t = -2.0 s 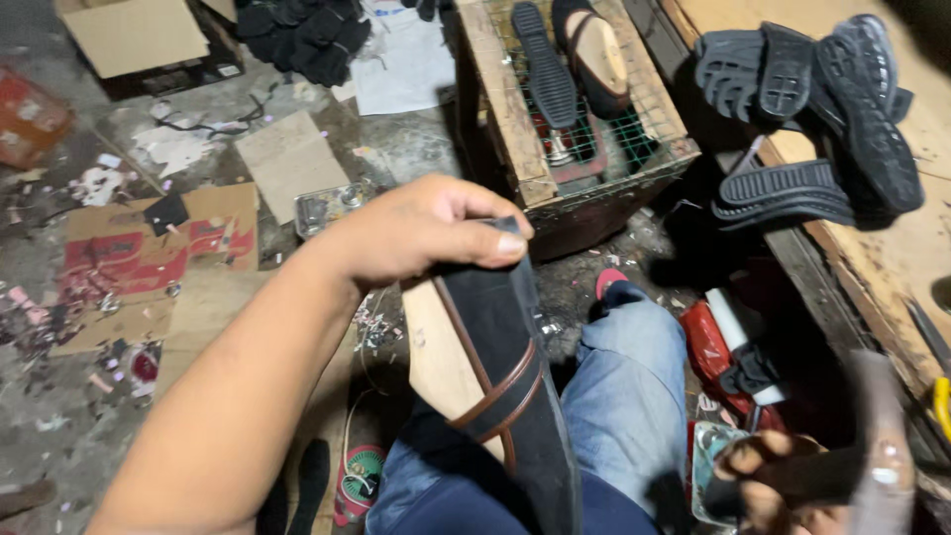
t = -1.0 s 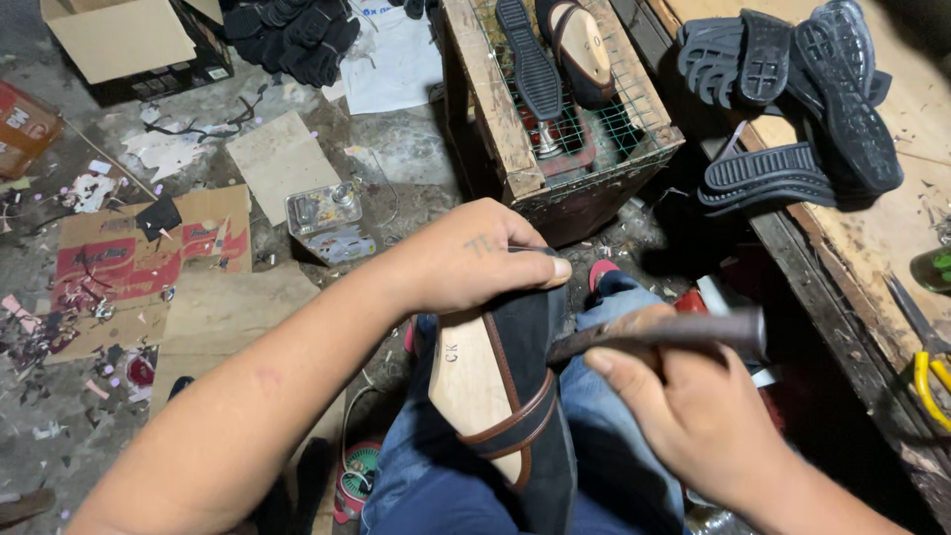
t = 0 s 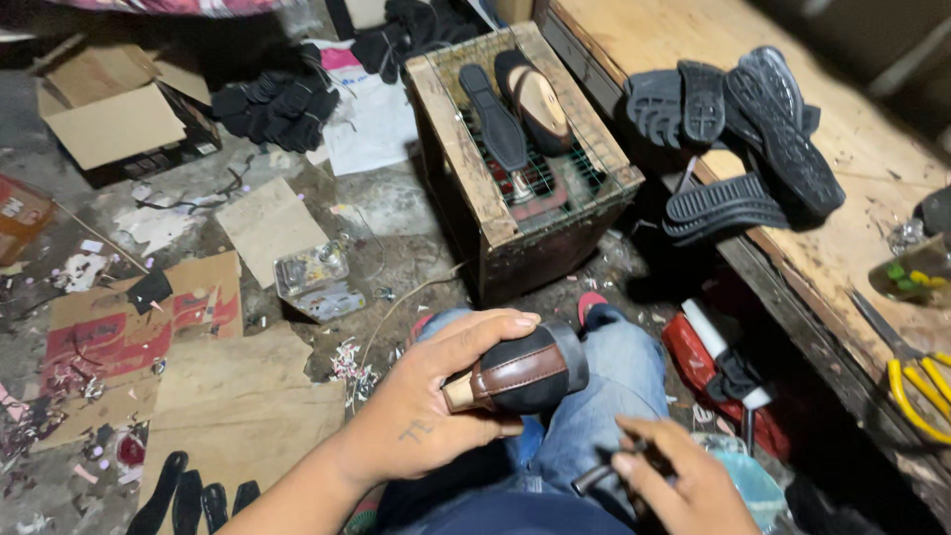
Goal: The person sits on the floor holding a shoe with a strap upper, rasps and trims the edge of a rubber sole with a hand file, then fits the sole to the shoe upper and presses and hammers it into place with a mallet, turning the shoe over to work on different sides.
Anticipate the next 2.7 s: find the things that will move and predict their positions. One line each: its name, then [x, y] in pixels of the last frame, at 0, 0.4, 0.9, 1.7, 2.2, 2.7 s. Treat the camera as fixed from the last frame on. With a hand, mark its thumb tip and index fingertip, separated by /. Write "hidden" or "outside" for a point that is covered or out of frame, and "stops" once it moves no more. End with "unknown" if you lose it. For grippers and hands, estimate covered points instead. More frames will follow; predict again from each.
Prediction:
black strap shoe on wooden last with sole attached: [520, 372] [514, 392] [516, 391] [525, 397] [497, 389] [519, 392]
left hand: [512, 434]/[531, 324] [518, 440]/[511, 327] [513, 450]/[513, 351] [434, 335]/[431, 286] [467, 354]/[434, 303] [511, 395]/[471, 332]
right hand: [618, 464]/[620, 423] [596, 391]/[585, 358] [580, 416]/[577, 355] [636, 464]/[594, 398] [581, 443]/[565, 387] [598, 420]/[567, 382]

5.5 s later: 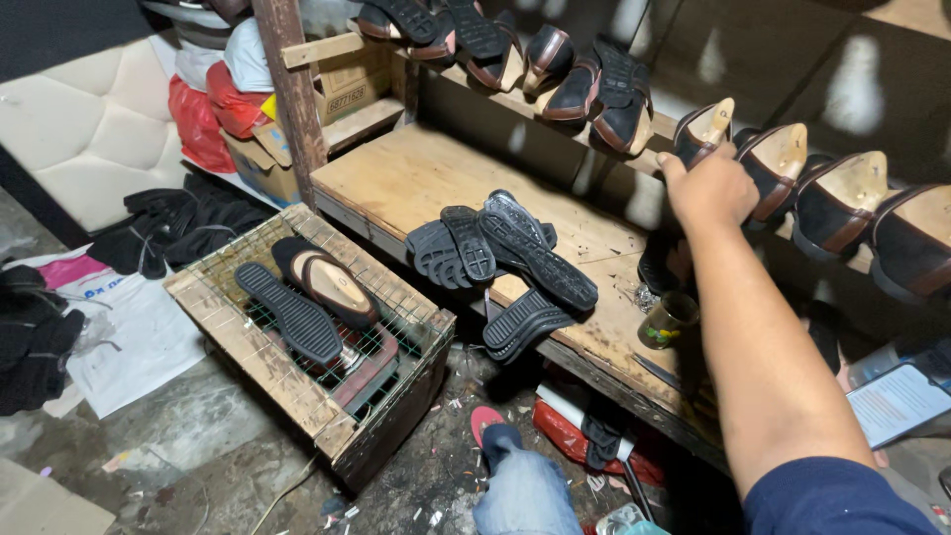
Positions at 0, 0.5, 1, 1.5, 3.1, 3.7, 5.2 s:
black strap shoe on last with pink underside: [624, 119] [624, 119] [624, 119] [624, 119] [659, 81] outside outside
flat black rubber sole: [620, 71] [620, 71] [613, 62] [594, 165] [585, 238] stops
right hand: [654, 146]/[720, 146] [581, 122]/[608, 80] [605, 61]/[610, 46] [672, 163]/[658, 159] [647, 137]/[690, 81] outside [580, 451]/[497, 493]

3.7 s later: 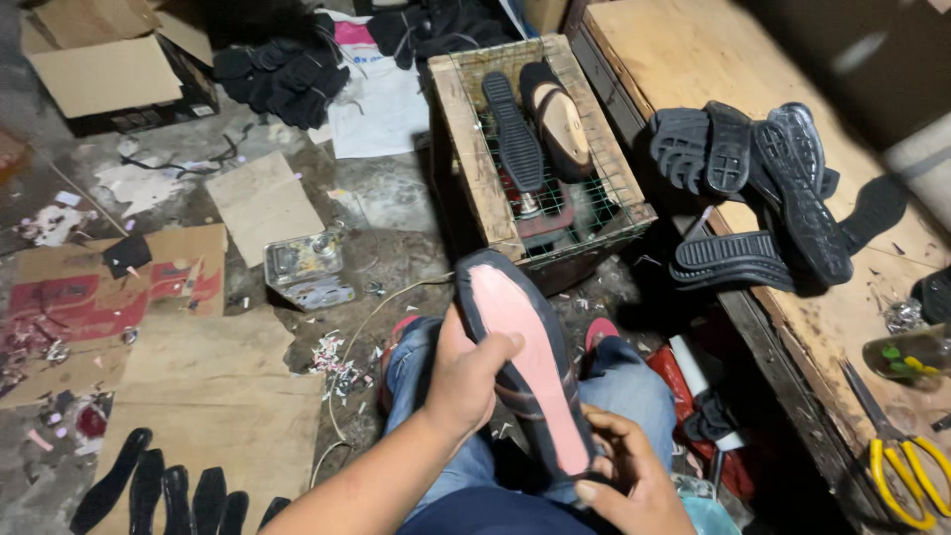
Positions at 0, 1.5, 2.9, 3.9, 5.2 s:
black strap shoe on last with pink underside: [526, 364] [607, 400] [609, 360] [455, 157] [436, 183]
black strap shoe on wooden last without sole: [557, 119] [557, 119] [560, 106] [560, 96] [550, 106]
left hand: [514, 337]/[509, 292] [503, 325]/[527, 304] [625, 116]/[560, 99] [421, 165]/[481, 152] [459, 152]/[497, 137]
right hand: [587, 478]/[593, 414] [744, 393]/[631, 374] [608, 364]/[588, 349] [532, 110]/[583, 65] [741, 176]/[741, 179]

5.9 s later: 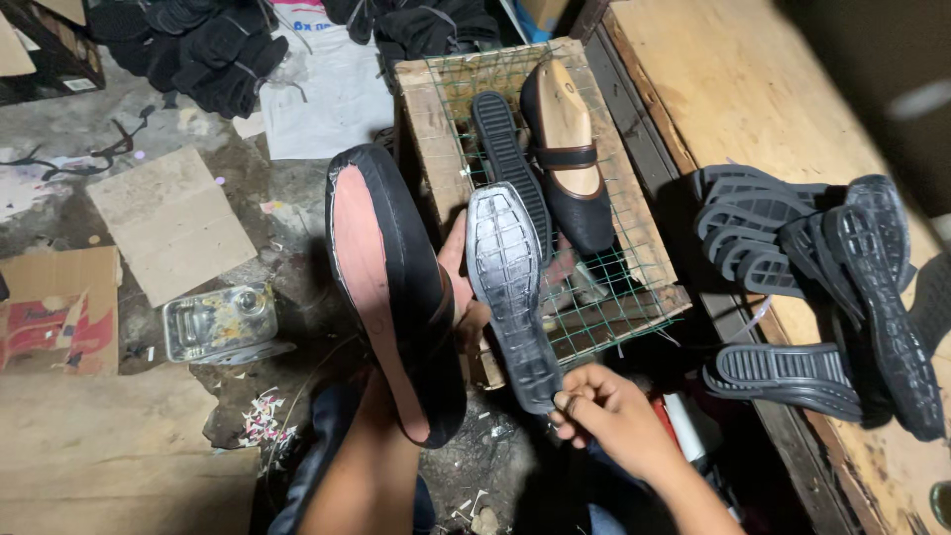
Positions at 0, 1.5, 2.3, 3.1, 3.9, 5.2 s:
black strap shoe on last with pink underside: [395, 290] [346, 283] [371, 267] [386, 270] [433, 277] outside
black ribbed rubber sole: [505, 160] [578, 337] [565, 364] hidden hidden outside
black ribbed rubber sole: [513, 294] [466, 266] [508, 237] [498, 163] [502, 169] [507, 198]
left hand: [489, 283]/[480, 204] [407, 267]/[413, 213] [385, 253]/[388, 218] [402, 254]/[422, 223] [473, 253]/[475, 211] [278, 501]/[355, 447]
right hand: [568, 393]/[564, 395] [628, 402]/[606, 382] [572, 271]/[569, 254] [520, 244]/[520, 214] [525, 289]/[535, 228] outside

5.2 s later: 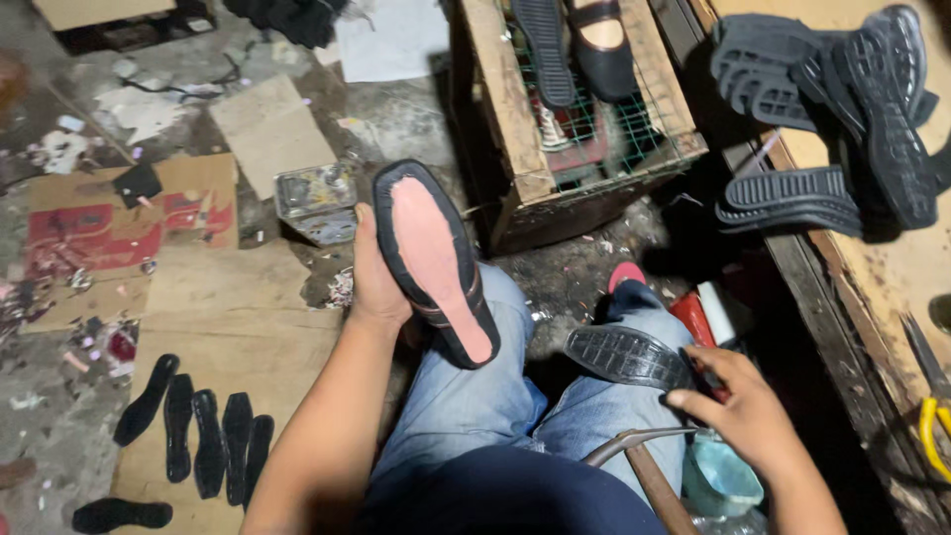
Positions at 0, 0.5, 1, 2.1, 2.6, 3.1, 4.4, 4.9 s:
black strap shoe on last with pink underside: [434, 265] [437, 313] [450, 329] [420, 343] [423, 340] [433, 349] [417, 299] [404, 304]
black ribbed rubber sole: [632, 360] [674, 302] [565, 333] [447, 350] [444, 349] [431, 361] [414, 277] [398, 297]
left hand: [365, 214]/[415, 197] [410, 280]/[423, 205] [437, 296]/[449, 240] [431, 333]/[428, 252] [427, 320]/[430, 251] [400, 304]/[407, 249] [346, 227]/[318, 194] [323, 270]/[312, 246]
right hand: [679, 398]/[692, 356] [714, 329]/[707, 305] [584, 367]/[580, 337] [494, 360]/[484, 339] [492, 360]/[481, 338] [482, 373]/[467, 345] [520, 306]/[506, 281] [505, 332]/[499, 287]

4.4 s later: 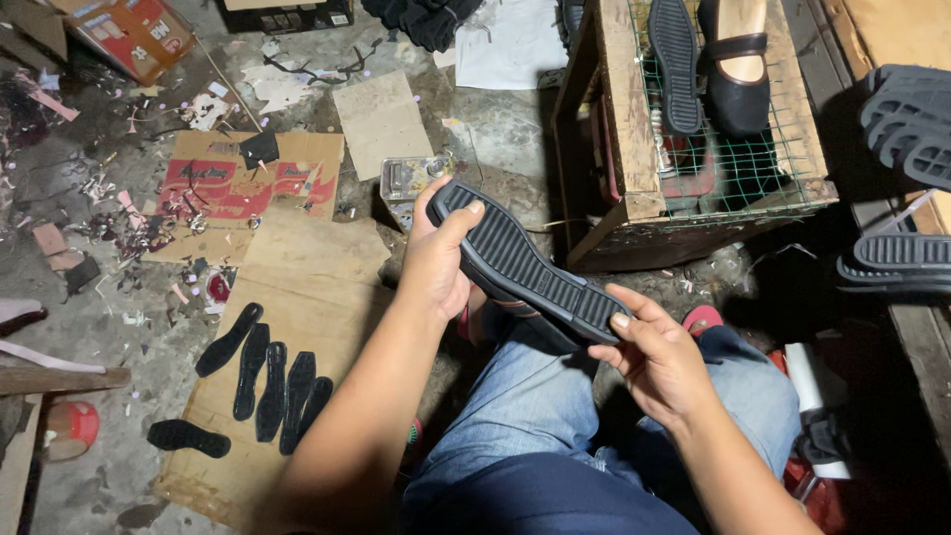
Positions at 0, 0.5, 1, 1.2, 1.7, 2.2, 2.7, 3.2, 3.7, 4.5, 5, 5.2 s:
black strap shoe on last with pink underside: [520, 290] [508, 292] [534, 347] [531, 346] [536, 363] [544, 357] [541, 351] [542, 360] [538, 361] [544, 363] [545, 370] [566, 363]
black ribbed rubber sole: [528, 267] [508, 284] [547, 378] [543, 373] [565, 374] [550, 388] [541, 411] [543, 395] [540, 396] [542, 392] [548, 395] [571, 390]
left hand: [475, 209]/[451, 176] [444, 245]/[436, 222] [470, 415]/[456, 387] [466, 416]/[460, 381] [554, 309]/[568, 311] [566, 281]/[597, 274] [555, 281]/[575, 280] [558, 290]/[579, 287] [556, 291]/[577, 288] [563, 409]/[571, 320] [565, 409]/[567, 333] [591, 397]/[582, 317]
right hand: [620, 318]/[606, 291] [602, 340]/[600, 296] [643, 363]/[642, 335] [637, 353]/[634, 329] [637, 344]/[631, 322] [608, 383]/[608, 324] [585, 417]/[600, 384] [594, 387]/[601, 353] [590, 388]/[598, 353] [578, 419]/[595, 383] [572, 429]/[590, 389] [598, 424]/[618, 373]

